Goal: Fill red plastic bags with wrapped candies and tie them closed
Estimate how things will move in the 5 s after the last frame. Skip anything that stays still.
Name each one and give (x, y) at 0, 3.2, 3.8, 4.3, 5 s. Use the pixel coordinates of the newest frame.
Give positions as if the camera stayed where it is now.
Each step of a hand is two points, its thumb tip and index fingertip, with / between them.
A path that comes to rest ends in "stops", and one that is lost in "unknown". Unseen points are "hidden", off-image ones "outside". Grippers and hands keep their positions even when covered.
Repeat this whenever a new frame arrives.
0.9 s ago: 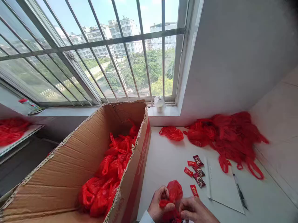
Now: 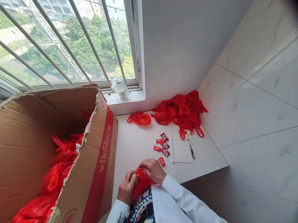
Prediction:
red plastic bag of candies: (194, 124) (194, 124) (194, 124) (194, 122) (142, 164)
right hand: (143, 168)/(139, 169) (197, 141)/(197, 141) (195, 118)/(196, 117) (199, 121)/(200, 121) (149, 161)/(143, 154)

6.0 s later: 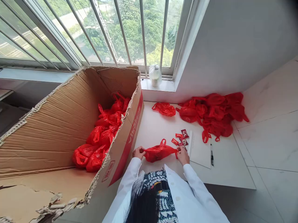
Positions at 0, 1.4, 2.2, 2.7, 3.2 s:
red plastic bag of candies: (159, 152) (159, 148) (160, 153) (159, 161) (159, 160)
right hand: (175, 150)/(175, 147) (173, 141)/(172, 142) (179, 146)/(178, 141) unknown

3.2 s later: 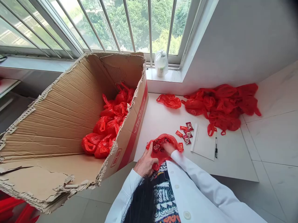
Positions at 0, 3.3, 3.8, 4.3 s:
left hand: (151, 167)/(156, 168) (151, 163)/(154, 164) (153, 164)/(156, 163) (151, 159)/(155, 161)

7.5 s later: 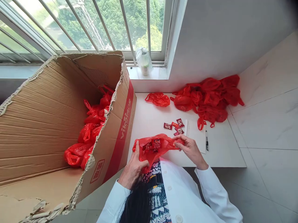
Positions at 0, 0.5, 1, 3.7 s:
left hand: (140, 169)/(147, 170) (139, 166)/(144, 167) (141, 161)/(146, 164) (143, 160)/(146, 161)
right hand: (176, 142)/(173, 140) (183, 138)/(180, 136) (174, 144)/(176, 143) unknown

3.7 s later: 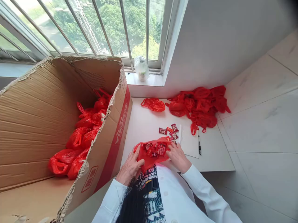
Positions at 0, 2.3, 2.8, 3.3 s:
red plastic bag of candies: (153, 153) (145, 160) (138, 162) (140, 163)
left hand: (139, 167)/(142, 168) (151, 152)/(151, 152) (151, 158)/(149, 158) (144, 155)/(144, 154)

